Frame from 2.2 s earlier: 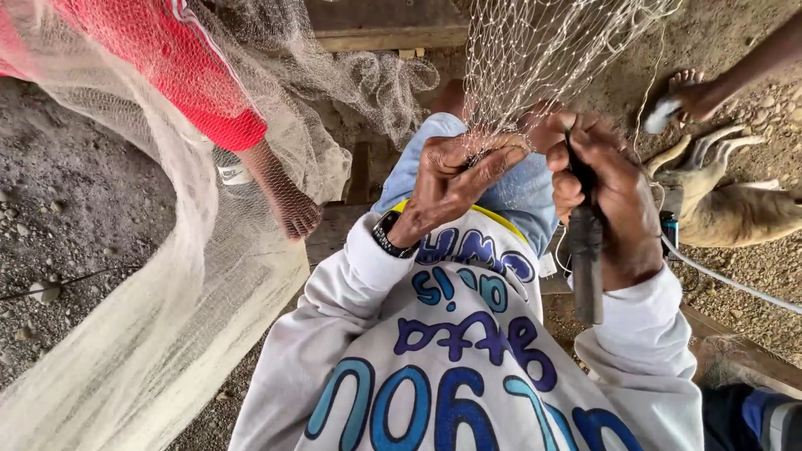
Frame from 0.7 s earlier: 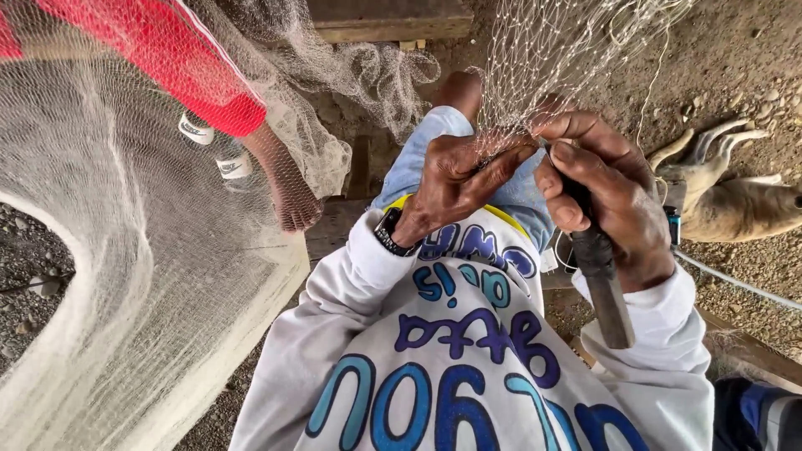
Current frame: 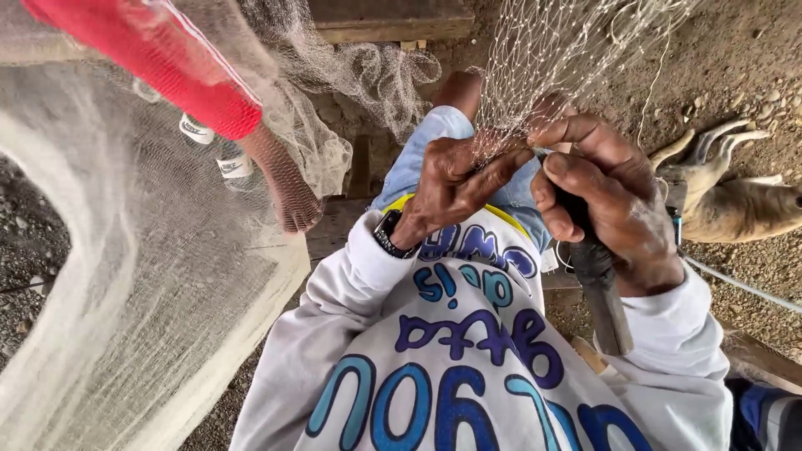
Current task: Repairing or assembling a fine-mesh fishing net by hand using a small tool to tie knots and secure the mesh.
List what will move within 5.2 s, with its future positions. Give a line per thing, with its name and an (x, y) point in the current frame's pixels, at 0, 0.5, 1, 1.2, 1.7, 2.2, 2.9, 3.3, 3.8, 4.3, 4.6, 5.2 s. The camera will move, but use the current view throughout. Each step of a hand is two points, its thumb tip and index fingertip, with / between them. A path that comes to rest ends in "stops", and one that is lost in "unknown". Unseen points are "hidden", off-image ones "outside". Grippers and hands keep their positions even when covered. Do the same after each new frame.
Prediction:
small knife with black wrapped handle: (590, 254) (589, 254) (590, 251) (592, 252) (615, 213) (589, 256) (591, 254) (612, 258) (587, 258) (590, 258) (594, 241) (587, 260)
white knotted fishing net: (554, 60) (551, 62) (552, 63) (552, 64) (584, 71) (557, 64) stops
left hand: (496, 158)/(526, 146) (476, 163)/(527, 149) (477, 157)/(529, 149) (478, 151)/(531, 149) (490, 220)/(516, 194) (515, 169)/(522, 156) (516, 178)/(527, 159) (535, 168)/(526, 160) (522, 170)/(533, 155) (480, 158)/(529, 154) (532, 169)/(518, 175) (519, 168)/(534, 156)
right hand: (559, 164)/(537, 146) (561, 161)/(540, 148) (561, 161)/(540, 145) (562, 162)/(545, 147) (591, 168)/(583, 170) (558, 165)/(542, 146) (559, 164)/(545, 146) (588, 153)/(573, 138) (557, 163)/(544, 148) (559, 163)/(543, 148) (582, 134)/(576, 121) (553, 165)/(534, 144)

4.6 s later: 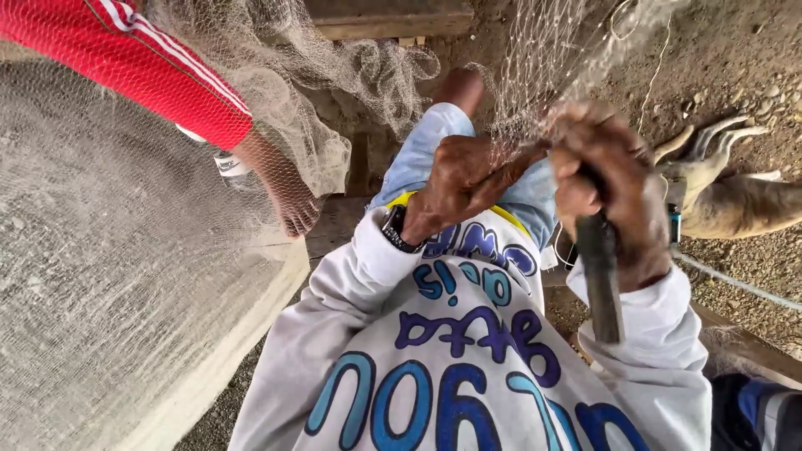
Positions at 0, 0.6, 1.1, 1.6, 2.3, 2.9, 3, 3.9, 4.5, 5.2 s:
small knife with black wrapped handle: (595, 238) (588, 257) (588, 257) (587, 256) (594, 256) (588, 256) (588, 256) (596, 256) (581, 258) (635, 229)
white knotted fishing net: (558, 63) (560, 61) (562, 61) (562, 62) (565, 64) (572, 63) (572, 63) (568, 64) (575, 64) (576, 60)
left hand: (532, 166)/(519, 171) (519, 165)/(535, 152) (524, 166)/(533, 153) (521, 165)/(536, 151) (530, 173)/(535, 158) (528, 168)/(482, 187) (528, 168)/(481, 187) (524, 169)/(492, 183) (526, 169)/(477, 189) (535, 137)/(544, 145)
right hand: (583, 130)/(578, 117) (555, 162)/(535, 141) (555, 161)/(538, 145) (553, 161)/(538, 141) (566, 158)/(550, 142) (554, 162)/(540, 146) (555, 161)/(540, 146) (570, 158)/(559, 148) (550, 164)/(536, 149) (645, 120)/(635, 98)

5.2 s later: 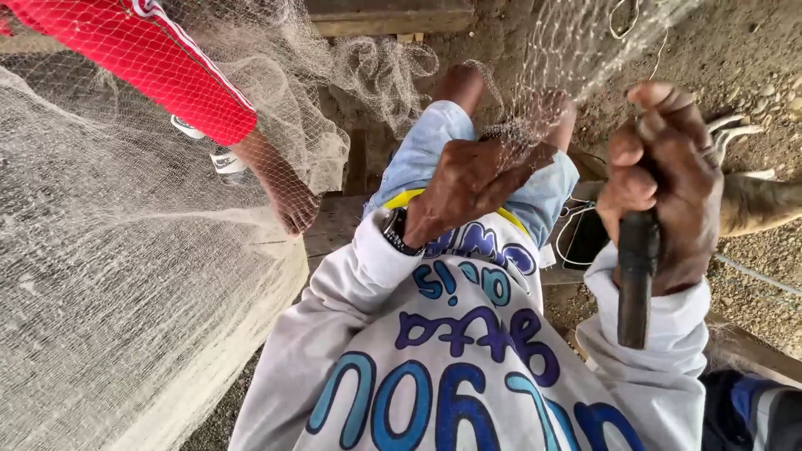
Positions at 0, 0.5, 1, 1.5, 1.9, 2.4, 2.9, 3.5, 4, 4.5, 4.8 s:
small knife with black wrapped handle: (638, 232) (618, 232) (593, 221) (624, 248) (637, 221) (562, 212) (536, 227) (496, 221) (464, 231) (623, 285) (594, 316)
white knotted fishing net: (579, 60) (560, 49) (661, 55) (787, 68) (713, 55) outside outside outside outside outside outside
left hand: (537, 137)/(546, 146) (501, 138)/(520, 125) (567, 158)/(564, 152) outside (643, 23)/(658, 14) (616, 159)/(608, 149) (583, 157)/(598, 132) (496, 141)/(491, 133) (451, 135)/(443, 120) (363, 113)/(355, 111) (466, 98)/(463, 99)
right hand: (649, 121)/(639, 99) (645, 146)/(629, 131) (602, 140)/(616, 138) (686, 186)/(685, 193) (694, 158)/(697, 162) (594, 151)/(589, 156) (579, 177)/(571, 178) (500, 171)/(507, 169) (445, 160)/(445, 160) (642, 206)/(595, 208) (599, 247)/(562, 251)

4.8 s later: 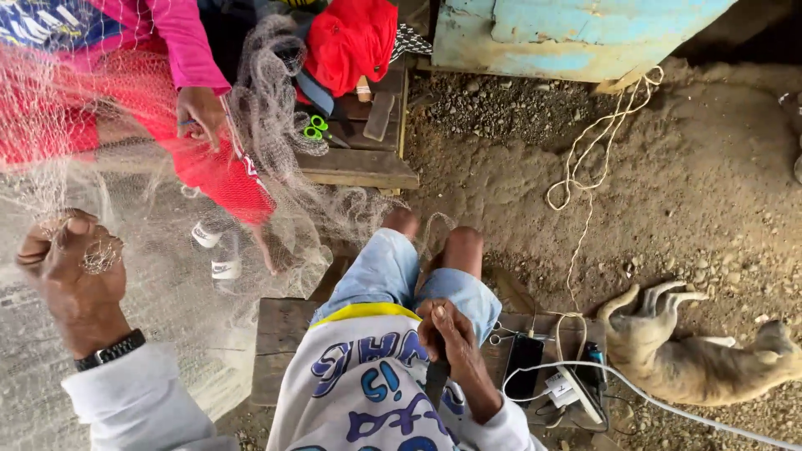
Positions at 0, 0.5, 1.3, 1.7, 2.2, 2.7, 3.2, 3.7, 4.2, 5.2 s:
small knife with black wrapped handle: (437, 371) (431, 348) (384, 304) (345, 302) (345, 318) (363, 328) (356, 314) (357, 314) (360, 317) (359, 359)
white knotted fishing net: (63, 132) (242, 157) (327, 153) (294, 171) (335, 195) (350, 191) (347, 198) (363, 192) (364, 193) (340, 206)
left hand: (410, 226)/(409, 228) (247, 208)/(240, 212) (323, 227)/(319, 219) (289, 241)/(290, 236) (309, 272)/(311, 266) (282, 240)/(300, 240) (263, 231)/(280, 195) (311, 235)/(314, 229) (321, 245)/(322, 240) (339, 264)/(336, 262)
right hand: (436, 307)/(419, 315) (437, 302)/(422, 303) (374, 251)/(370, 237) (335, 241)/(337, 232) (342, 259)/(347, 247) (362, 287)/(371, 271) (365, 281)/(363, 279) (364, 279)/(366, 278) (360, 276)/(366, 279) (358, 295)/(357, 282)

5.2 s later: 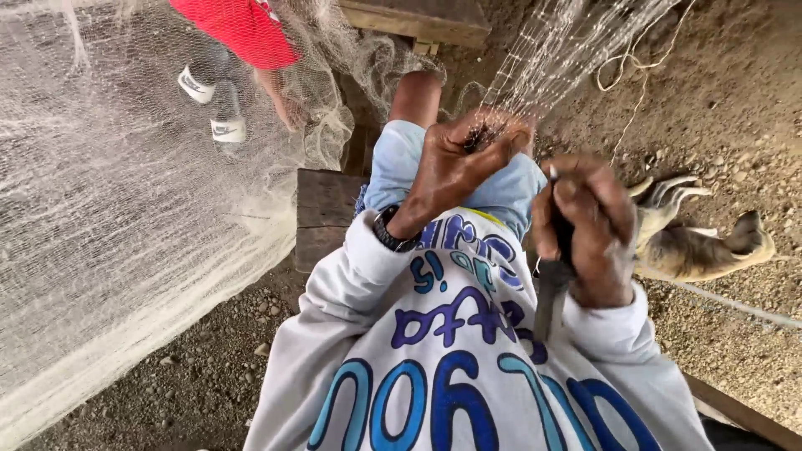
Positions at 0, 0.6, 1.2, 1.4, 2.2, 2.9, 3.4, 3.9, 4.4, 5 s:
small knife with black wrapped handle: (555, 261) (561, 233) (565, 236) (564, 237) (576, 240) (578, 239) (576, 238) (616, 221) (577, 242) (580, 242)
white knotted fishing net: (558, 56) (562, 57) (565, 64) (564, 64) (576, 67) (570, 75) (573, 72) (583, 74) stops
left hand: (534, 144)/(531, 141) (532, 144)/(525, 147) (533, 147)/(527, 148) (533, 145)/(528, 145) (534, 142)/(521, 141) (482, 151)/(525, 149) (517, 156)/(527, 162) (485, 149)/(539, 150) stops
right hand: (565, 187)/(544, 168) (553, 153)/(538, 122) (555, 152)/(538, 128) (554, 152)/(540, 128) (561, 153)/(546, 132) (561, 154)/(547, 134) (559, 155)/(543, 136) (610, 129)/(600, 112) (560, 157)/(545, 139) (562, 158)/(548, 141)

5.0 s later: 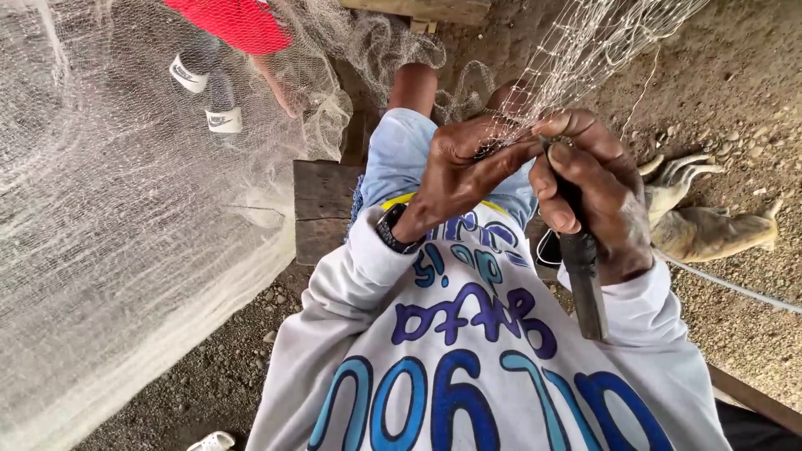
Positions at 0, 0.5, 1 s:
small knife with black wrapped handle: (576, 243) (617, 213) (583, 255)
left hand: (481, 138)/(534, 136) (531, 163)/(541, 148) (533, 165)/(539, 149)
right hand: (558, 153)/(543, 135) (621, 120)/(606, 105) (563, 163)/(546, 140)

